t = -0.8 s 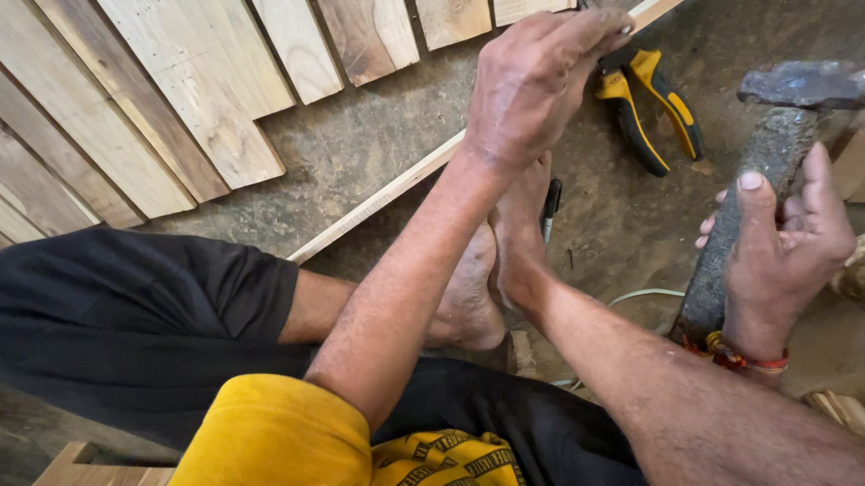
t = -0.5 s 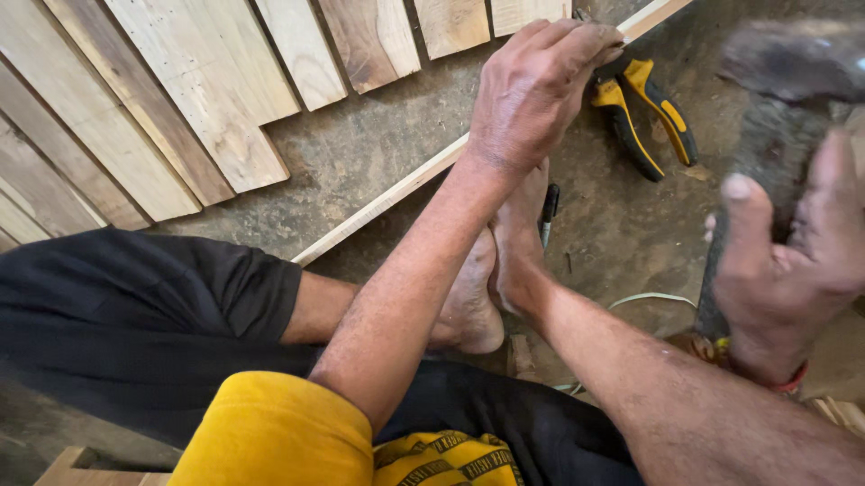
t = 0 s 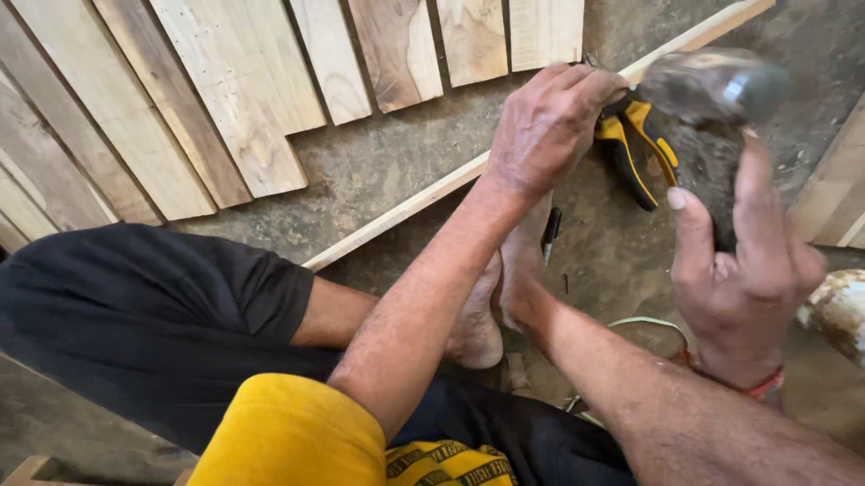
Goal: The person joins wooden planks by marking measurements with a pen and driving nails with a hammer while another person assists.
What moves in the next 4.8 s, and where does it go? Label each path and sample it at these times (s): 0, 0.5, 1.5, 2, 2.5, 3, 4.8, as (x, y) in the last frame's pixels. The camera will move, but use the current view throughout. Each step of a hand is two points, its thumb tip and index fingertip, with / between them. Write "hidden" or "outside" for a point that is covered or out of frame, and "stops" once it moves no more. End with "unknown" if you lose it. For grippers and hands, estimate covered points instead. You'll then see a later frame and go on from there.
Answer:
hammer with dark worn handle: (710, 155) (688, 159) (770, 334) (770, 334) (770, 334) hidden hidden
long thin wooden strip: (484, 162) (480, 168) (469, 193) (456, 192) (459, 190) (464, 177) hidden
left hand: (597, 98)/(615, 80) (595, 102)/(612, 89) (390, 219)/(396, 208) (384, 231)/(392, 213) (385, 227)/(395, 212) (386, 220)/(391, 208) unknown
right hand: (673, 181)/(734, 129) (670, 196)/(725, 141) (675, 156)/(710, 124) (629, 94)/(650, 109) (637, 106)/(650, 117) (625, 207)/(647, 194) unknown

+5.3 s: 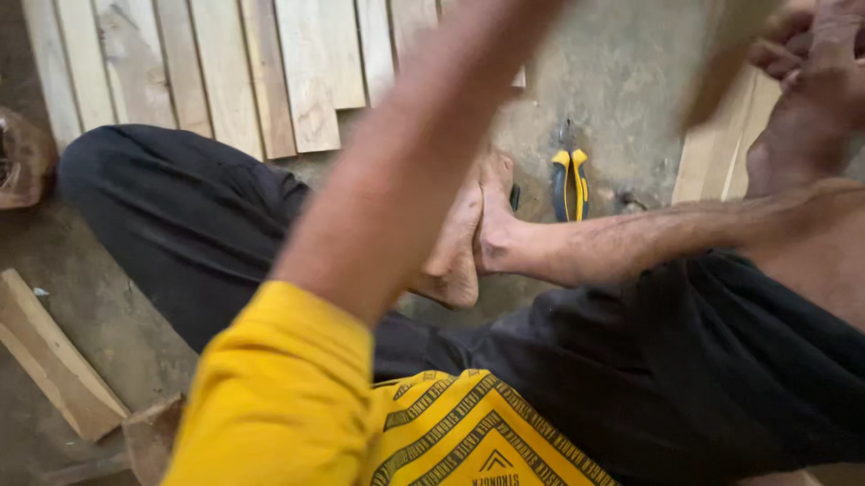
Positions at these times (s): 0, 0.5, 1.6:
long thin wooden strip: (730, 54) (337, 112) (488, 96)
right hand: (778, 38)/(790, 43) (621, 174)/(618, 174) (585, 164)/(603, 172)

